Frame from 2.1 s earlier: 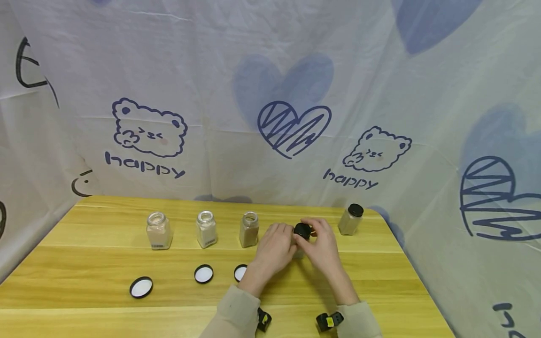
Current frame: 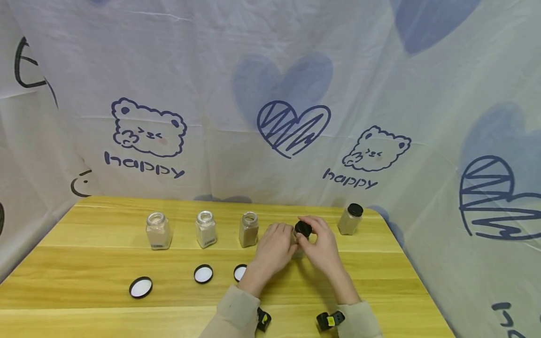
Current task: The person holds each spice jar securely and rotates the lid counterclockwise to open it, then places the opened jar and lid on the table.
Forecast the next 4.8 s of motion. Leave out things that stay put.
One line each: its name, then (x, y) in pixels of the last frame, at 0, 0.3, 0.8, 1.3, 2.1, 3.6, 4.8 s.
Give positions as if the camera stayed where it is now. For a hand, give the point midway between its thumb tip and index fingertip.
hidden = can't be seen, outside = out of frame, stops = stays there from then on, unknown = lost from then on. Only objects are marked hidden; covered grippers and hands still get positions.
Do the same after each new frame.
glass spice jar with gray-brown powder: (298, 246) (297, 244) (293, 239) (291, 234) (288, 233) stops
black jar lid with stained liner: (303, 228) (304, 226) (306, 224) (307, 225) (292, 258) (281, 272) (281, 272)
left hand: (292, 233) (293, 234) (288, 232) (286, 229) (283, 225) (294, 209) (335, 224)
right hand: (295, 222) (297, 220) (299, 217) (300, 220) (289, 253) (319, 227) (343, 208)

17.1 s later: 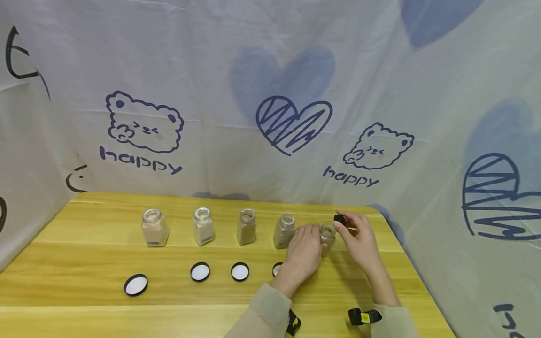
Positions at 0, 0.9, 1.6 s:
black jar lid with white liner: (341, 221) (339, 247) (327, 268)
right hand: (331, 214) (332, 240) (322, 261)

